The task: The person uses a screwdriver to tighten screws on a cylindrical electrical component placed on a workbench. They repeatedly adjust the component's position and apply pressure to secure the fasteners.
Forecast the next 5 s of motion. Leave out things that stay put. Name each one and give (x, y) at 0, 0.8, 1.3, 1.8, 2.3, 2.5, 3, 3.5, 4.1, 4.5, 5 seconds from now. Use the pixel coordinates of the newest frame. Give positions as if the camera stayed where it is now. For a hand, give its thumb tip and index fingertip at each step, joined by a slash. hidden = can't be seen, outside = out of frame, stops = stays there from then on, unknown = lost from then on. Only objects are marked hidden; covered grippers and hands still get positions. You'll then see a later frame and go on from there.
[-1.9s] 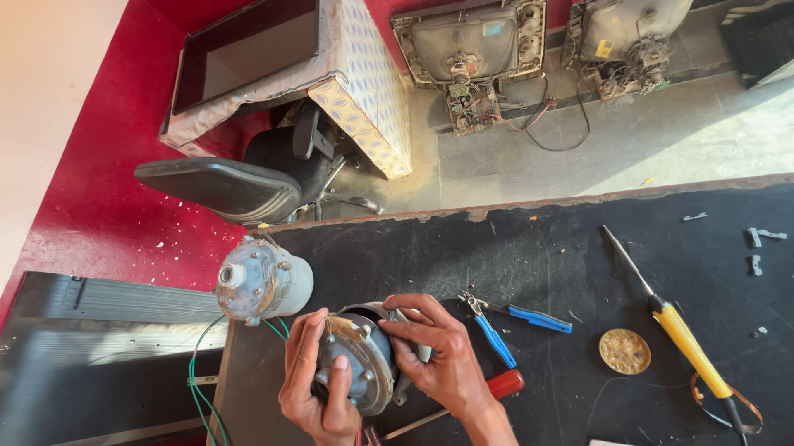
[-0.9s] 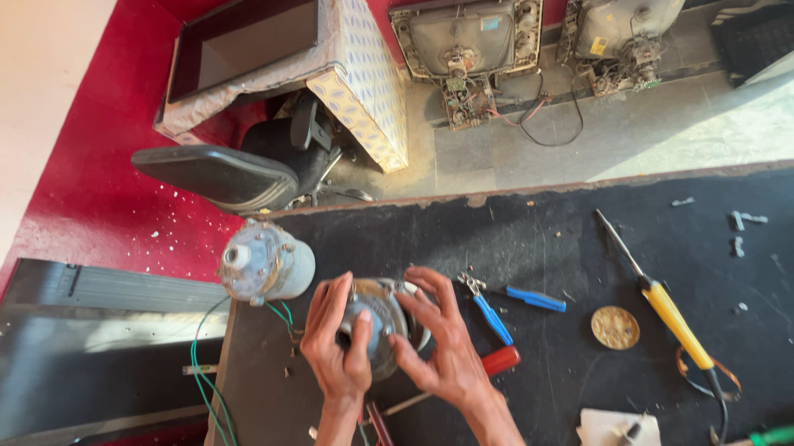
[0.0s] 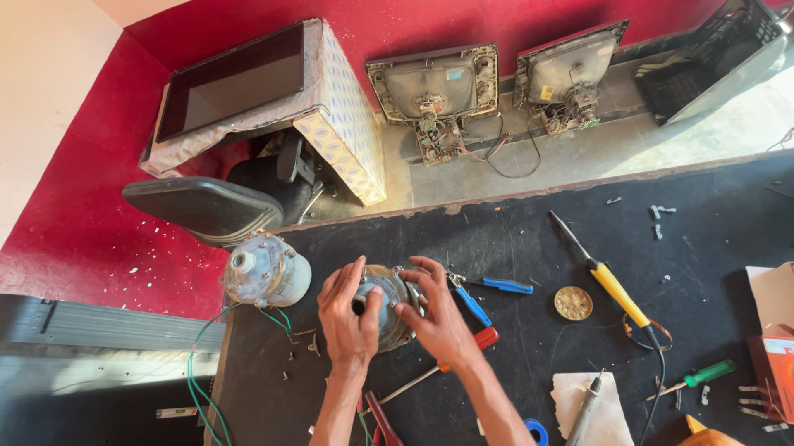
grey cylindrical metal driver unit with domed cover: (383, 307) (371, 309) (386, 304) (388, 307) (369, 306) (364, 307) (388, 312) (394, 309) (391, 310) (393, 313) (385, 320)
left hand: (376, 289)/(363, 259) (365, 295)/(351, 266) (379, 288)/(364, 259) (381, 292)/(359, 256) (385, 347)/(336, 271) (386, 355)/(325, 282) (373, 334)/(365, 277) (379, 324)/(371, 283) (369, 324)/(368, 288) (370, 320)/(368, 291) (263, 361)/(262, 344)
right hand: (396, 307)/(398, 277) (391, 313)/(392, 278) (400, 302)/(426, 261) (402, 306)/(418, 253) (402, 339)/(416, 283) (403, 337)/(414, 275) (389, 361)/(426, 279) (394, 360)/(432, 271) (401, 361)/(426, 269) (410, 364)/(430, 271) (405, 353)/(441, 307)

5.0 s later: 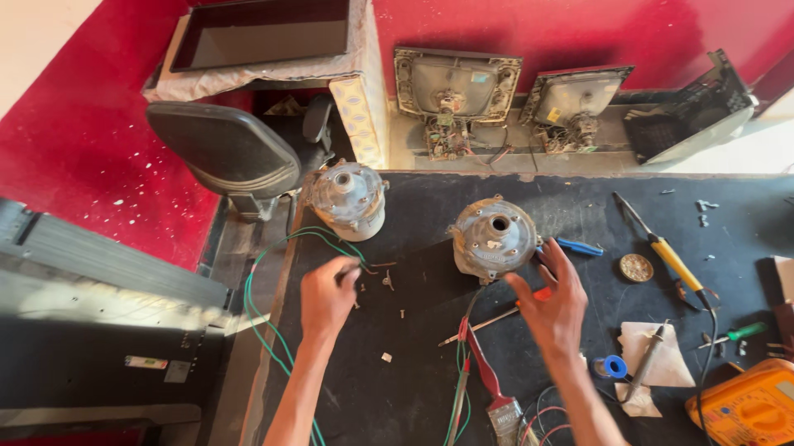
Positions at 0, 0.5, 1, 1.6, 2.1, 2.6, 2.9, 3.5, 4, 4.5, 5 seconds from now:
long screwdriver with orange-red handle: (511, 311) (511, 311) (511, 311) (538, 320) (553, 329) (567, 329) (586, 307) (512, 191) (501, 180) (494, 176) (495, 169)
small metal screw: (402, 313) (418, 283) (436, 249) (454, 227) stops
left hand: (359, 272)/(360, 256) (409, 315)/(407, 311) (427, 256)/(427, 247) (447, 228)/(448, 220) (449, 231)/(455, 222) (455, 233)/(462, 226) (456, 235)/(463, 228) (460, 235)/(460, 223) stops
right hand: (509, 276)/(553, 238) (557, 305)/(565, 291) (599, 282)/(591, 265) (566, 344)/(549, 311) (580, 349)/(567, 318) (596, 345)/(597, 332) (623, 323)/(643, 295) (521, 177)/(552, 117) (508, 164)/(529, 107) (499, 161)/(511, 101) (503, 147)/(507, 90)

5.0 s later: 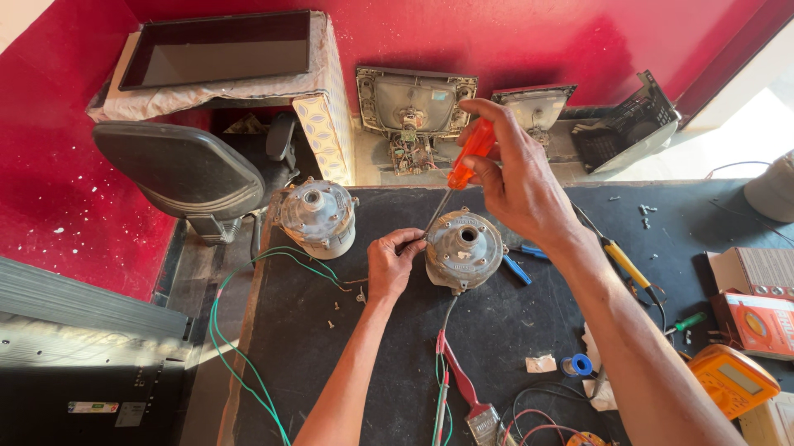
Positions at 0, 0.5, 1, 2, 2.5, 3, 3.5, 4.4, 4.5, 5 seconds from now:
long screwdriver with orange-red handle: (459, 177) (439, 173) (443, 169) (445, 163) (446, 160) (443, 161) stops
left hand: (425, 242)/(424, 231) (424, 242)/(422, 231) (424, 241)/(421, 231) (418, 242)/(418, 229) (419, 243)/(420, 231) (418, 243)/(419, 230) (418, 242)/(418, 230) (418, 243)/(419, 230) (418, 243)/(419, 229) (443, 253)/(425, 234)
right hand: (465, 157)/(465, 103) (424, 168)/(436, 99) (432, 163)/(444, 92) (427, 169)/(441, 91) (429, 164)/(440, 91) (429, 166)/(439, 93) (422, 164)/(443, 81) (420, 172)/(436, 95) stops

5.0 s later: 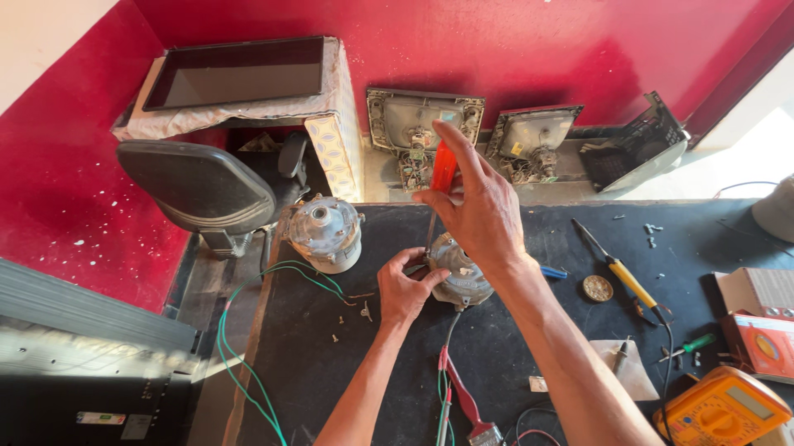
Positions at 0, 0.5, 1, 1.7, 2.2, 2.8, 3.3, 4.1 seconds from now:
long screwdriver with orange-red handle: (440, 185) (445, 185) (443, 186) (439, 184) (509, 199) (578, 239) (591, 250) (557, 256)
small metal screw: (335, 338) (335, 338) (335, 338) (335, 338) (335, 336) (406, 320) (476, 304) (476, 304)
left hand: (448, 271)/(430, 252) (450, 271)/(432, 253) (451, 271)/(431, 252) (460, 274)/(428, 250) (339, 336)/(336, 323) (466, 293)/(466, 287) (473, 298)/(472, 291) (479, 306)/(476, 287)
right hand: (422, 197)/(444, 124) (422, 195)/(443, 127) (434, 191)/(433, 124) (432, 191)/(437, 127) (502, 195)/(555, 140) (570, 234)/(649, 181) (578, 250)/(645, 196) (541, 258)/(588, 200)

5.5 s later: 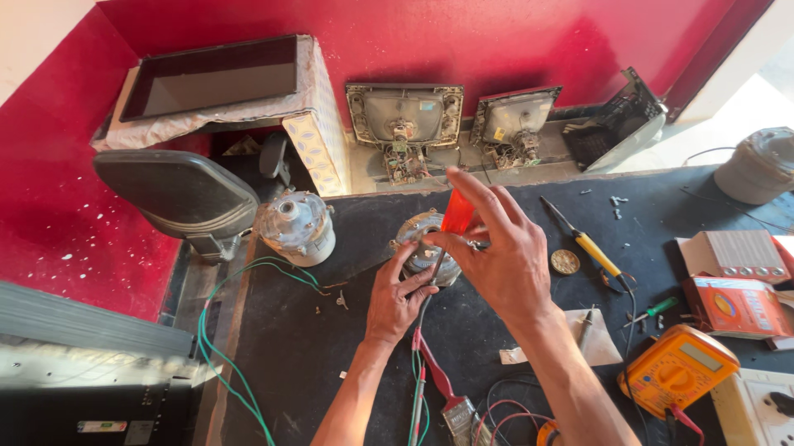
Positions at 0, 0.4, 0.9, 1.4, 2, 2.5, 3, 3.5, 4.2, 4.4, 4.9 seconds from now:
long screwdriver with orange-red handle: (453, 225) (456, 225) (451, 223) (444, 221) (441, 223) (435, 224) (433, 223) (435, 222) (457, 224) (491, 223) (538, 211)
left hand: (439, 291)/(437, 266) (440, 292)/(438, 266) (440, 292)/(437, 266) (438, 292)/(435, 267) (437, 291)/(435, 267) (438, 291)/(434, 267) (438, 292)/(435, 267) (437, 290)/(435, 267) (399, 296)/(383, 260) (326, 319)/(316, 301) (350, 277)/(352, 271)
right hand: (433, 234)/(455, 168) (439, 229)/(453, 163) (432, 234)/(447, 164) (422, 229)/(443, 159) (422, 231)/(434, 165) (418, 234)/(424, 168) (417, 230)/(427, 165) (419, 233)/(431, 170) (447, 225)/(470, 171) (484, 226)/(522, 175) (528, 218)/(590, 174)

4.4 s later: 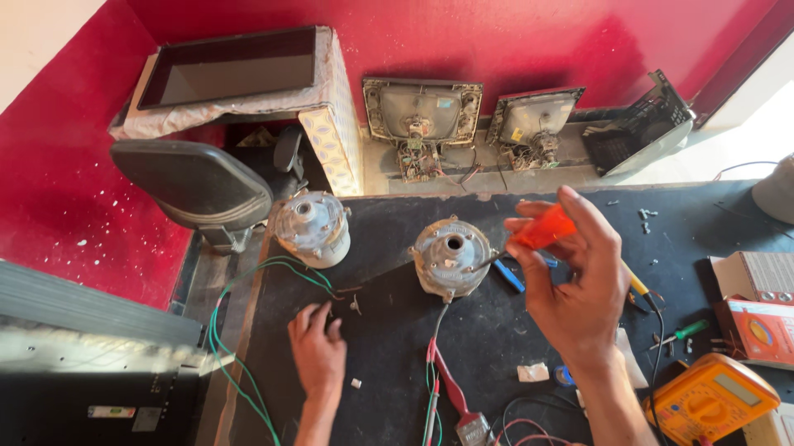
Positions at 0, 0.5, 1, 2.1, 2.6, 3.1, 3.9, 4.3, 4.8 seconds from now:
long screwdriver with orange-red handle: (526, 239) (578, 228) (491, 202) (454, 159) (449, 203) (449, 210) (457, 210) (460, 206) (467, 188)
left hand: (337, 321)/(328, 302) (365, 280)/(367, 274) (414, 206)/(413, 208) (423, 211)/(421, 214) (425, 209)/(423, 213) stops
right hand: (516, 240)/(565, 191) (565, 234)/(641, 194) (474, 213)/(485, 215) (448, 172)/(460, 165) (447, 213)/(454, 207) (445, 220)/(454, 210) (450, 226)/(465, 221) (447, 223)/(455, 226) (440, 197)/(445, 202)

